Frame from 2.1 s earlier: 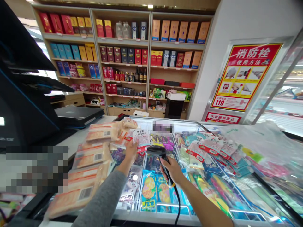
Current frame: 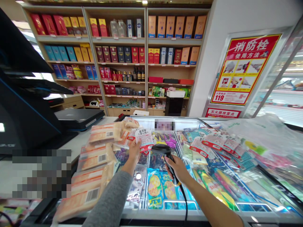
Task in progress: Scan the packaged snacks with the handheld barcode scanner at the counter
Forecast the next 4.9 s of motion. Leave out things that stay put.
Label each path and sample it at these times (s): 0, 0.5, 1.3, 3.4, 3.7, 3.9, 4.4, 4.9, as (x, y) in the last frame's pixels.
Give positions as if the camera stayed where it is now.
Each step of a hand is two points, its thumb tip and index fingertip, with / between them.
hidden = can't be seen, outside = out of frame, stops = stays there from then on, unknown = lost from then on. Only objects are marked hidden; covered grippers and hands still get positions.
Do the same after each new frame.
black handheld barcode scanner: (164, 153) (164, 152) (225, 142) (165, 147) (164, 148) (161, 152) stops
white and red snack pouch: (144, 139) (144, 139) (193, 134) (205, 159) stops
white and red snack pouch: (147, 143) (147, 143) (147, 143) (146, 146) (145, 139) (142, 139) stops
left hand: (142, 138)/(143, 137) (143, 138)/(143, 138) (190, 129)/(187, 131) (148, 149)/(144, 142) (141, 139)/(139, 138) stops
right hand: (164, 156)/(165, 161) (164, 156)/(165, 162) (223, 143)/(222, 151) (164, 149)/(166, 154) (163, 150)/(165, 156) (160, 155)/(163, 160) (160, 158)/(163, 164) (160, 157)/(163, 163)

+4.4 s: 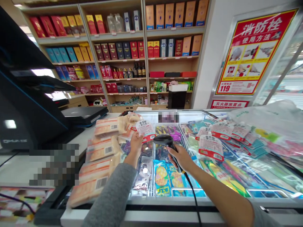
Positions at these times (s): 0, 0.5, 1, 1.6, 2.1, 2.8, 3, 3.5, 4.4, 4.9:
black handheld barcode scanner: (166, 143) (166, 142) (166, 142) (172, 139) (227, 128) (209, 124) (181, 126) (163, 136) (168, 137) (168, 140)
white and red snack pouch: (146, 131) (145, 132) (145, 131) (149, 130) (200, 123) (205, 131) (207, 134) stops
white and red snack pouch: (139, 126) (139, 126) (139, 126) (139, 126) (139, 126) (139, 126) hidden hidden (149, 128) (149, 130)
left hand: (146, 132)/(143, 130) (145, 133)/(143, 130) (146, 133)/(142, 131) (149, 132)/(145, 129) (199, 127)/(192, 119) (178, 129)/(178, 123) (147, 124)/(146, 121) unknown
right hand: (165, 147)/(168, 153) (165, 146)/(169, 153) (165, 146)/(169, 153) (171, 141)/(174, 148) (224, 129)/(223, 137) (207, 127)/(207, 134) (179, 128)/(181, 135) (161, 138)/(163, 144) (167, 139)/(170, 145) (167, 143)/(171, 148)

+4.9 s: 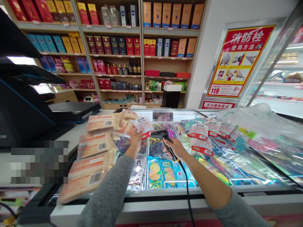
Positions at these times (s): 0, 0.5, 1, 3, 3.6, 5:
black handheld barcode scanner: (162, 137) (162, 136) (184, 123) (163, 129) (165, 138) (169, 135)
white and red snack pouch: (144, 127) (144, 127) (160, 127) (207, 129) stops
left hand: (145, 128)/(141, 124) (144, 128)/(141, 125) (158, 127)/(155, 126) (143, 123)/(140, 125) (147, 126)/(145, 123) (147, 127)/(145, 125)
right hand: (161, 139)/(165, 144) (162, 139)/(165, 144) (183, 127)/(183, 133) (163, 131)/(164, 138) (164, 142)/(168, 148) (168, 138)/(171, 144)

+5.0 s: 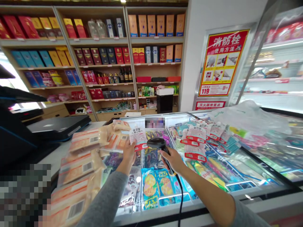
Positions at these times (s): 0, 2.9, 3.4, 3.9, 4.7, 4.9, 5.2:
black handheld barcode scanner: (159, 146) (165, 137) (164, 141) (165, 140) (167, 139) (178, 128) (190, 123)
white and red snack pouch: (138, 139) (183, 134) (183, 134) (183, 134) (183, 134) (183, 134) hidden
orange snack pack with barcode: hidden (145, 132) (145, 132) (145, 133) (146, 133) (155, 131) (178, 132)
left hand: (138, 139)/(135, 137) (142, 135)/(138, 135) (141, 136)/(138, 135) (141, 136)/(138, 136) (142, 135)/(138, 135) (150, 132)/(147, 131) (176, 132)/(171, 127)
right hand: (158, 150)/(162, 156) (164, 139)/(166, 144) (163, 145)/(167, 150) (164, 144)/(167, 149) (166, 141)/(169, 147) (177, 133)/(175, 137) (188, 128)/(185, 134)

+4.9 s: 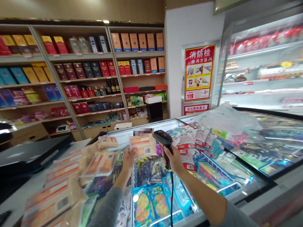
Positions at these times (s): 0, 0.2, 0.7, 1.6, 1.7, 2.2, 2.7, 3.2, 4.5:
black handheld barcode scanner: (164, 141) (176, 134) (175, 134) (152, 144) (137, 151) (132, 159) (139, 157) (140, 164) (164, 142)
orange snack pack with barcode: (143, 146) (167, 143) (168, 140) (171, 135) stops
orange snack pack with barcode: (101, 164) (101, 164) (101, 164) (103, 164) (103, 164) (124, 165) (123, 160) (122, 154) (152, 146)
left hand: (138, 147)/(135, 147) (164, 143)/(160, 138) (172, 146)/(169, 134) unknown
right hand: (164, 146)/(163, 151) (174, 140)/(173, 145) (173, 137)/(172, 140) (150, 146)/(153, 151) (136, 155)/(140, 160) (129, 163)/(136, 169) (137, 160)/(141, 166) (138, 168)/(143, 173) (163, 146)/(163, 152)

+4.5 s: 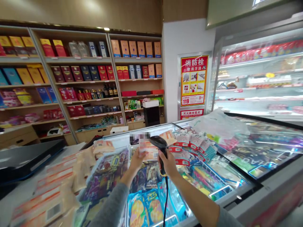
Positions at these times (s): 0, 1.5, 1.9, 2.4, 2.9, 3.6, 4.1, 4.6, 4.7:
black handheld barcode scanner: (160, 146) (76, 223) (95, 188) (144, 157) (145, 162) (153, 154) (201, 143) (185, 140) (165, 143)
orange snack pack with barcode: (148, 150) (169, 152) stops
orange snack pack with barcode: hidden outside (50, 224) (126, 158) (128, 157) (138, 155) (189, 153) (201, 159) (201, 159)
left hand: (148, 152)/(146, 148) outside (53, 218)/(46, 212) (124, 160)/(120, 158) (126, 164)/(122, 156) (134, 160)/(130, 154) (191, 160)/(182, 149) (169, 161)/(168, 154) (145, 164)/(145, 157)
right hand: (159, 149)/(159, 155) outside (92, 198)/(100, 199) (143, 159)/(145, 164) (144, 165)/(146, 171) (152, 157)/(153, 163) (201, 146)/(200, 150) (181, 144)/(180, 151) (165, 147)/(166, 153)

